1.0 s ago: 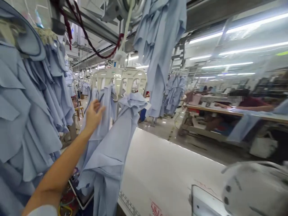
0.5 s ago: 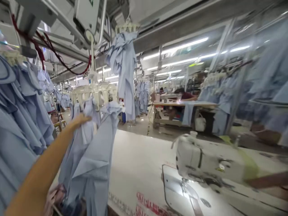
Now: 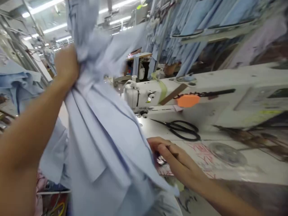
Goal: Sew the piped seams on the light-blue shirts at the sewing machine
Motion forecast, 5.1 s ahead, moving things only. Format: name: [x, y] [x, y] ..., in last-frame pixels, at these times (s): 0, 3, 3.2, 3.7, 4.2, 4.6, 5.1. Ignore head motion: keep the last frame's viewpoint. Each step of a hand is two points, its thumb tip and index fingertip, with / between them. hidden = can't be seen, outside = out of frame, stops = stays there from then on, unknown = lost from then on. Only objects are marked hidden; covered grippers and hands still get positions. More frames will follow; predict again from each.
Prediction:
light-blue shirt: hidden [103, 145] [99, 142] [104, 146] [99, 152] [111, 139] [110, 136]

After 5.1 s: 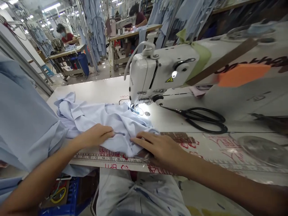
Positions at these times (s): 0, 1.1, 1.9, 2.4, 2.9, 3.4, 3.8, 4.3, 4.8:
small metal trimming scissors: hidden [142, 146] [125, 153] [119, 153] [117, 153] [116, 152] [116, 152] [115, 154] [114, 157]
left hand: [112, 133]/[108, 137] [118, 140]/[108, 141] [111, 155]/[114, 152] [105, 161]/[110, 159] [105, 164]/[112, 157] [105, 163]/[111, 157] [102, 171]/[108, 165] [103, 171]/[109, 164] [103, 184]/[106, 172]
right hand: [147, 149]/[132, 139] [138, 151]/[132, 140] [134, 152]/[124, 148] [135, 156]/[119, 147] [133, 157]/[118, 148] [132, 157]/[117, 147] [131, 156]/[117, 147] [132, 158]/[115, 150] [128, 160]/[117, 152]

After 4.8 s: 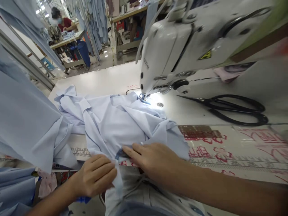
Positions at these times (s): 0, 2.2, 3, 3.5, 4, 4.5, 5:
light-blue shirt: [119, 125] [110, 136] [111, 140] [111, 140] [110, 140] [111, 140] [115, 140]
small metal trimming scissors: [124, 154] hidden [145, 138] [144, 135] [145, 137] [147, 133] [152, 156]
left hand: [114, 187]/[117, 173] [138, 132]/[139, 131] [134, 121]/[133, 125] [131, 119]/[130, 124] [134, 119]/[132, 124] [134, 120]/[132, 125] [121, 106]/[121, 108]

